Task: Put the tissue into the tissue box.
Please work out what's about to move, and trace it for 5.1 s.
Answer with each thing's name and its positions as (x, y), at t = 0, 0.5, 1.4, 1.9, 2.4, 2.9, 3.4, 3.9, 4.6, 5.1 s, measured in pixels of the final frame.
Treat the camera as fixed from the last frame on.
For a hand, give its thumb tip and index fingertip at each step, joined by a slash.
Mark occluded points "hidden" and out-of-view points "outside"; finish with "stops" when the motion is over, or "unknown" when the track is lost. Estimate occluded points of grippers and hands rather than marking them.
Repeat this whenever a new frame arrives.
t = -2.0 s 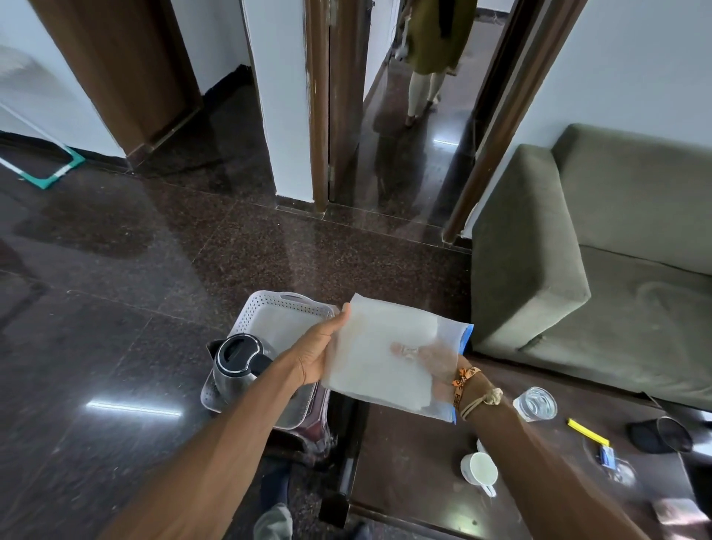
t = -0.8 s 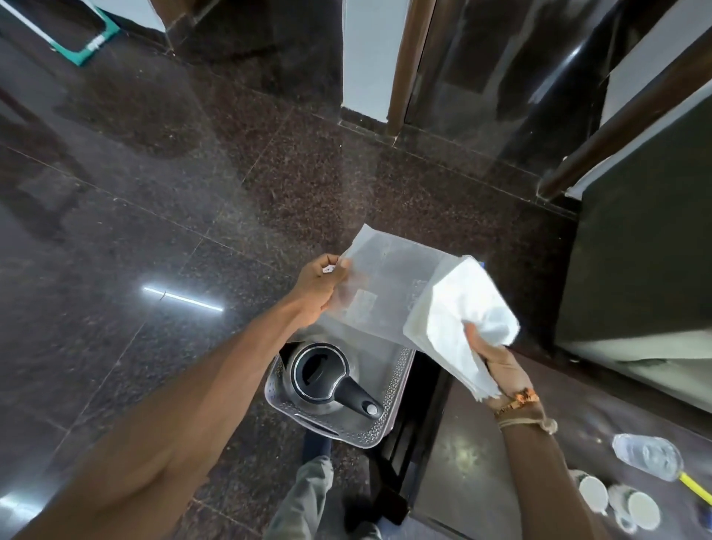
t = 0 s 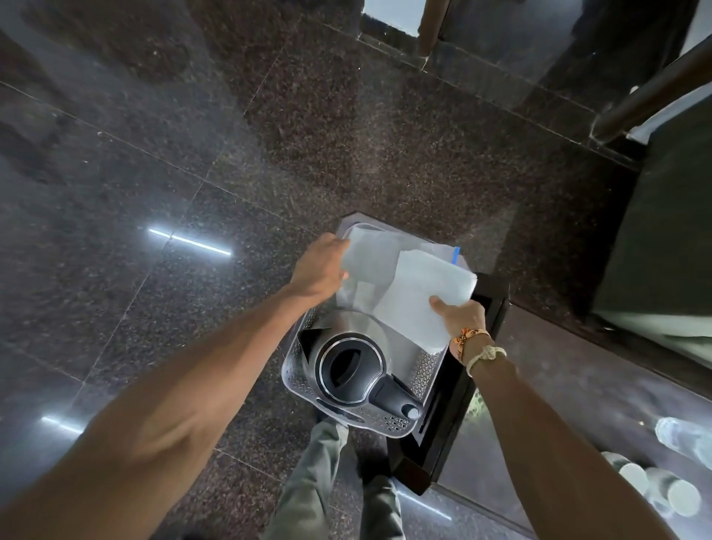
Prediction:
stack of white tissues: (426, 298) (466, 301) outside hidden hidden hidden hidden hidden outside outside
clear zip bag with blue seal: (376, 267) (400, 272) (400, 272) (400, 272) (400, 272) (400, 272) hidden hidden hidden hidden
left hand: (348, 275)/(345, 241) (394, 260)/(378, 244) outside unknown
right hand: (429, 297)/(438, 302) (468, 309)/(472, 311) outside unknown

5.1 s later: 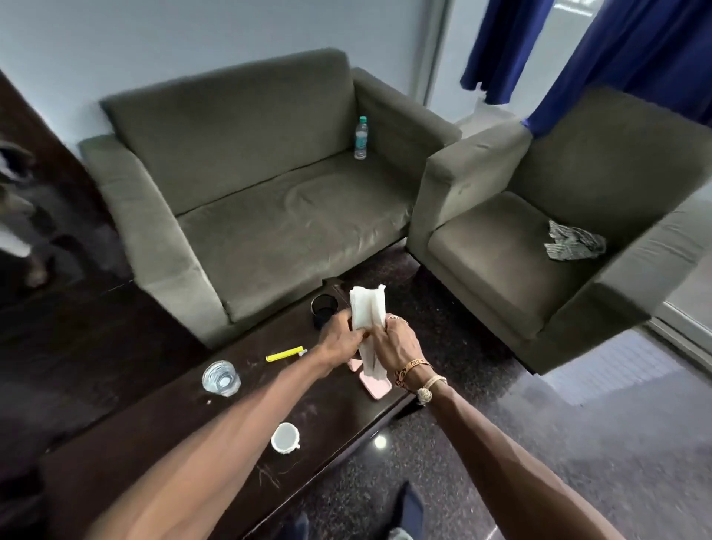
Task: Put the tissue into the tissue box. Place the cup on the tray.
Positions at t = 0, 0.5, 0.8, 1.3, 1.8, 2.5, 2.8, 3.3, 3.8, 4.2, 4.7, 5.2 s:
stack of white tissues: (369, 325) (359, 301) (344, 307) (340, 296) (322, 278) (320, 287) (322, 290) (323, 294) (326, 302) stops
left hand: (372, 329)/(369, 321) (367, 305)/(362, 304) (341, 315)/(345, 307) (342, 303)/(340, 304) (326, 290)/(328, 287) (319, 304)/(320, 303) (324, 302)/(320, 310) (320, 301)/(317, 306) (320, 309)/(315, 311) (322, 309)/(312, 307) (295, 316)/(283, 311) (242, 368)/(227, 362)
right hand: (376, 330)/(379, 342) (371, 299)/(370, 304) (354, 301)/(353, 302) (348, 298)/(351, 301) (331, 284)/(332, 288) (327, 289)/(330, 295) (326, 294)/(333, 298) (327, 295)/(333, 296) (330, 300)/(336, 304) (328, 303)/(333, 299) (327, 295)/(341, 287) (282, 318)/(300, 313)

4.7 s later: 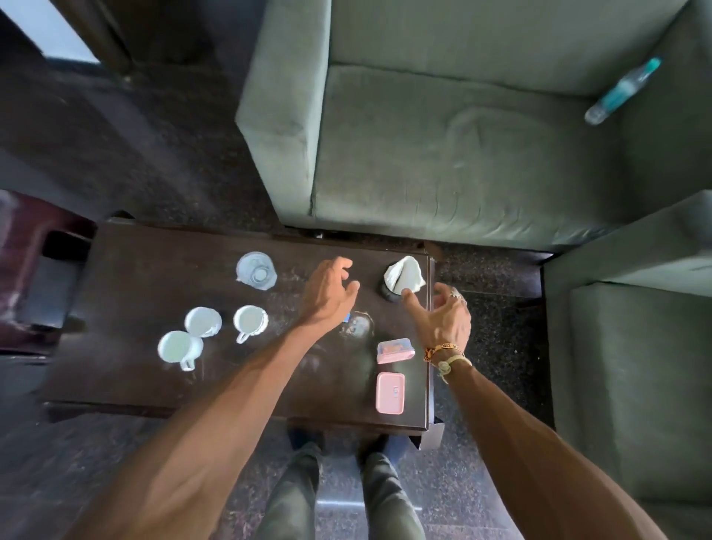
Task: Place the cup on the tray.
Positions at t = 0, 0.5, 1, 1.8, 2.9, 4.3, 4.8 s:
small white cup: (271, 369) (271, 369) (271, 369) (271, 369) (271, 369) outside outside
left hand: (355, 282)/(348, 265) (245, 318)/(236, 297) (124, 462)/(104, 438) (102, 471)/(94, 454) (250, 371)/(242, 365) outside outside
right hand: (407, 289)/(432, 288) (323, 302)/(351, 308) (210, 406)/(247, 386) (147, 411)/(182, 390) (272, 344)/(278, 355) outside/(4, 405) outside

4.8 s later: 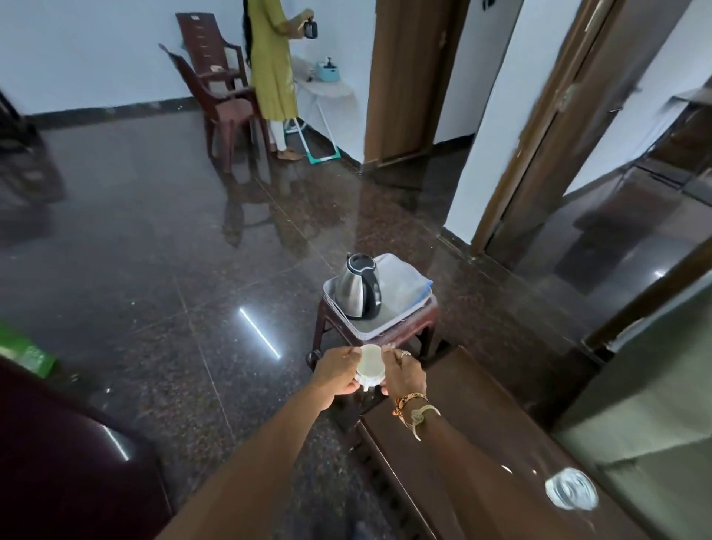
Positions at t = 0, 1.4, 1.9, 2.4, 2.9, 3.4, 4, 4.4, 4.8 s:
small white cup: (370, 365) (396, 278) (414, 257) (395, 254) (389, 271) stops
left hand: (359, 352)/(360, 357) (389, 267)/(395, 264) (407, 247)/(412, 246) (390, 242)/(393, 245) (384, 261)/(386, 263) (385, 261)/(383, 266) (424, 268)/(424, 268) (466, 304)/(463, 308) (498, 382)/(493, 386)
right hand: (383, 346)/(379, 359) (407, 268)/(403, 279) (427, 247)/(423, 255) (404, 242)/(399, 249) (396, 264)/(393, 269) (402, 267)/(400, 273) (438, 268)/(429, 293) (488, 309)/(469, 332) (521, 403)/(495, 420)

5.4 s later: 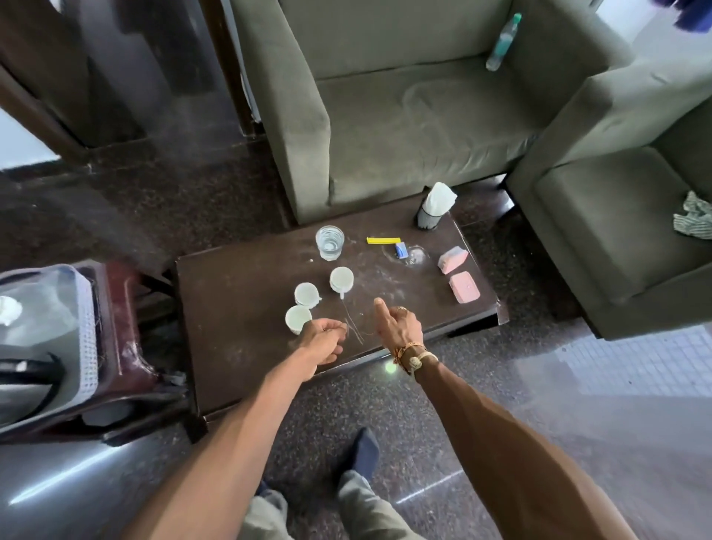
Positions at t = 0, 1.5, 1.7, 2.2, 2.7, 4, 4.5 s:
small white cup: (342, 279) (342, 279) (340, 276) (341, 284) (334, 273) outside outside
left hand: (345, 325)/(345, 328) (344, 283)/(344, 290) (339, 279)/(342, 285) (346, 278)/(333, 282) (338, 265)/(326, 269) outside outside
right hand: (376, 296)/(375, 327) (363, 263)/(365, 276) (352, 251)/(355, 264) (345, 273)/(339, 274) (341, 260)/(338, 263) outside/(2, 352) outside

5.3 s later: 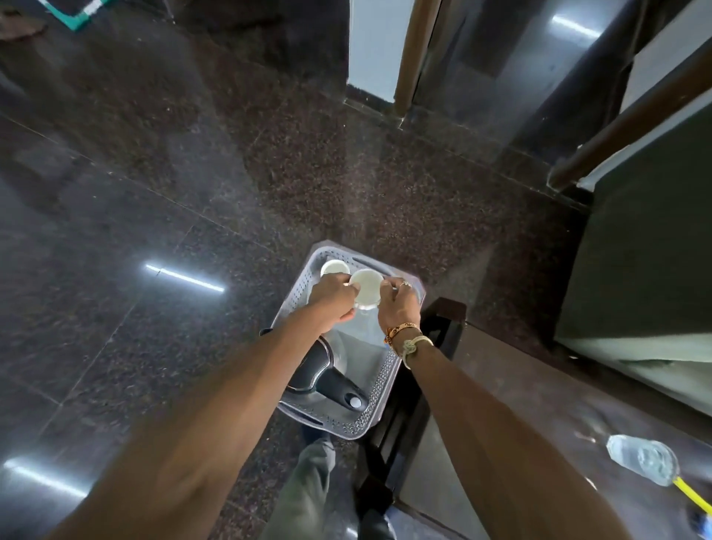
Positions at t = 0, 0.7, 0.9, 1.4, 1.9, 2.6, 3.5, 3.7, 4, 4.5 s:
left hand: (356, 285)/(354, 278) (365, 289)/(355, 292) (369, 293)/(358, 295) (395, 309)/(383, 304) (506, 474)/(518, 481) outside outside outside outside (566, 539)/(546, 524)
right hand: (385, 284)/(378, 288) (384, 284)/(378, 284) (386, 285)/(380, 284) (429, 312)/(417, 323) (550, 461)/(528, 470) outside outside outside outside outside

